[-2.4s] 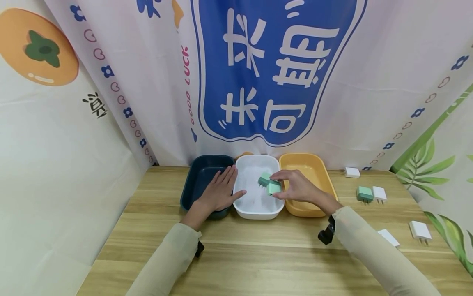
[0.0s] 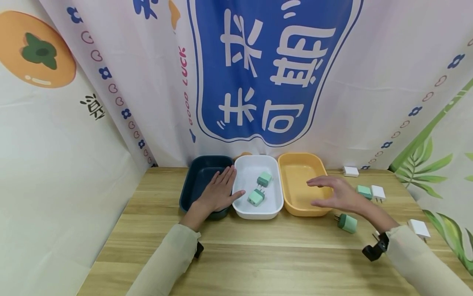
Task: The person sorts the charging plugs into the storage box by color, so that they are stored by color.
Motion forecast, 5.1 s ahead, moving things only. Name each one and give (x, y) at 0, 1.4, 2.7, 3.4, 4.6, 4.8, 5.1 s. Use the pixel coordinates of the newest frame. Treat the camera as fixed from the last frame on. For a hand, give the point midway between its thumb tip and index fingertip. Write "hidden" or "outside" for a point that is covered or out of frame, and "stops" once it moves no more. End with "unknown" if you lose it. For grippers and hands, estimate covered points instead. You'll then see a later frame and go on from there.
green charging plug: (347, 223) (347, 223) (348, 223) (349, 226) (348, 227) (344, 225) (337, 221)
right hand: (302, 194) (338, 210) (338, 222) (340, 225) (340, 226) (335, 225) (327, 222)

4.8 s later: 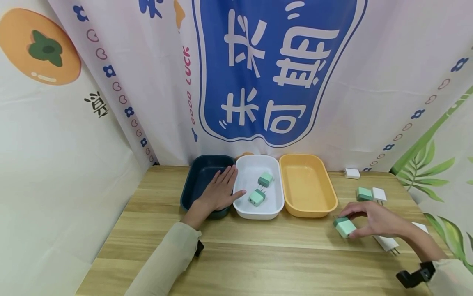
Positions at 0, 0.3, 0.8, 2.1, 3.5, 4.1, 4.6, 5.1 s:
green charging plug: (344, 227) (337, 222) (320, 212) (284, 189) (266, 197) stops
right hand: (336, 226) (327, 223) (311, 213) (276, 191) (267, 186) (275, 184) (286, 183) (302, 181)

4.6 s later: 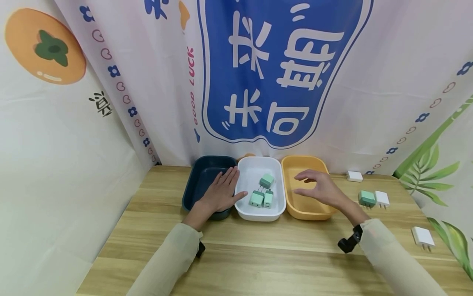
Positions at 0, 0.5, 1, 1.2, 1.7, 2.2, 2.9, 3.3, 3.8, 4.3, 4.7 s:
right hand: (288, 185) (304, 183) (318, 183) (323, 184) (335, 187) (345, 192) (353, 197) stops

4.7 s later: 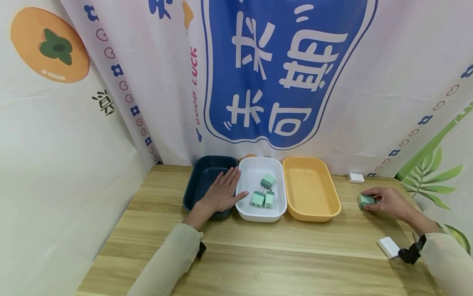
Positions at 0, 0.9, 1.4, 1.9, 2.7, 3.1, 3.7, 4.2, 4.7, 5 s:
green charging plug: (366, 201) (360, 193) (355, 189) (347, 187) (334, 186) (327, 187) (314, 187) (301, 188) (291, 190) (285, 191)
right hand: (355, 201) (348, 192) (344, 189) (336, 186) (325, 186) (317, 188) (305, 188) (292, 189) (281, 191) (275, 192)

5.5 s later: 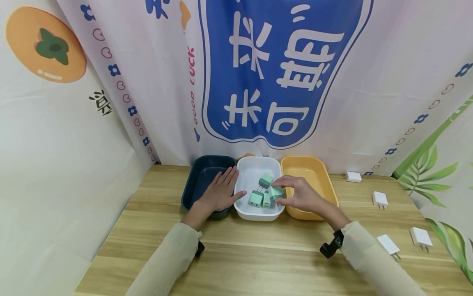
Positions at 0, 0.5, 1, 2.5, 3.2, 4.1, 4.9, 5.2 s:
green charging plug: (277, 193) (274, 197) (273, 204) (274, 204) (274, 204) hidden hidden hidden
right hand: (267, 194) (263, 198) (263, 200) (315, 198) (342, 212) (365, 230) (374, 241) (375, 242)

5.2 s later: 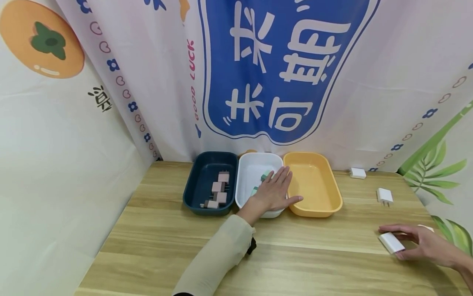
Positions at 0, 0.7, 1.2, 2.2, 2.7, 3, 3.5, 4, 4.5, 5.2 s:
white charging plug: (392, 243) (390, 241) (384, 235) (369, 209) (358, 197) (348, 191) (336, 184) (324, 177) (312, 175) (303, 175)
right hand: (379, 240) (378, 239) (375, 233) (360, 209) (349, 198) (339, 192) (324, 184) (314, 178) (302, 177) (293, 177)

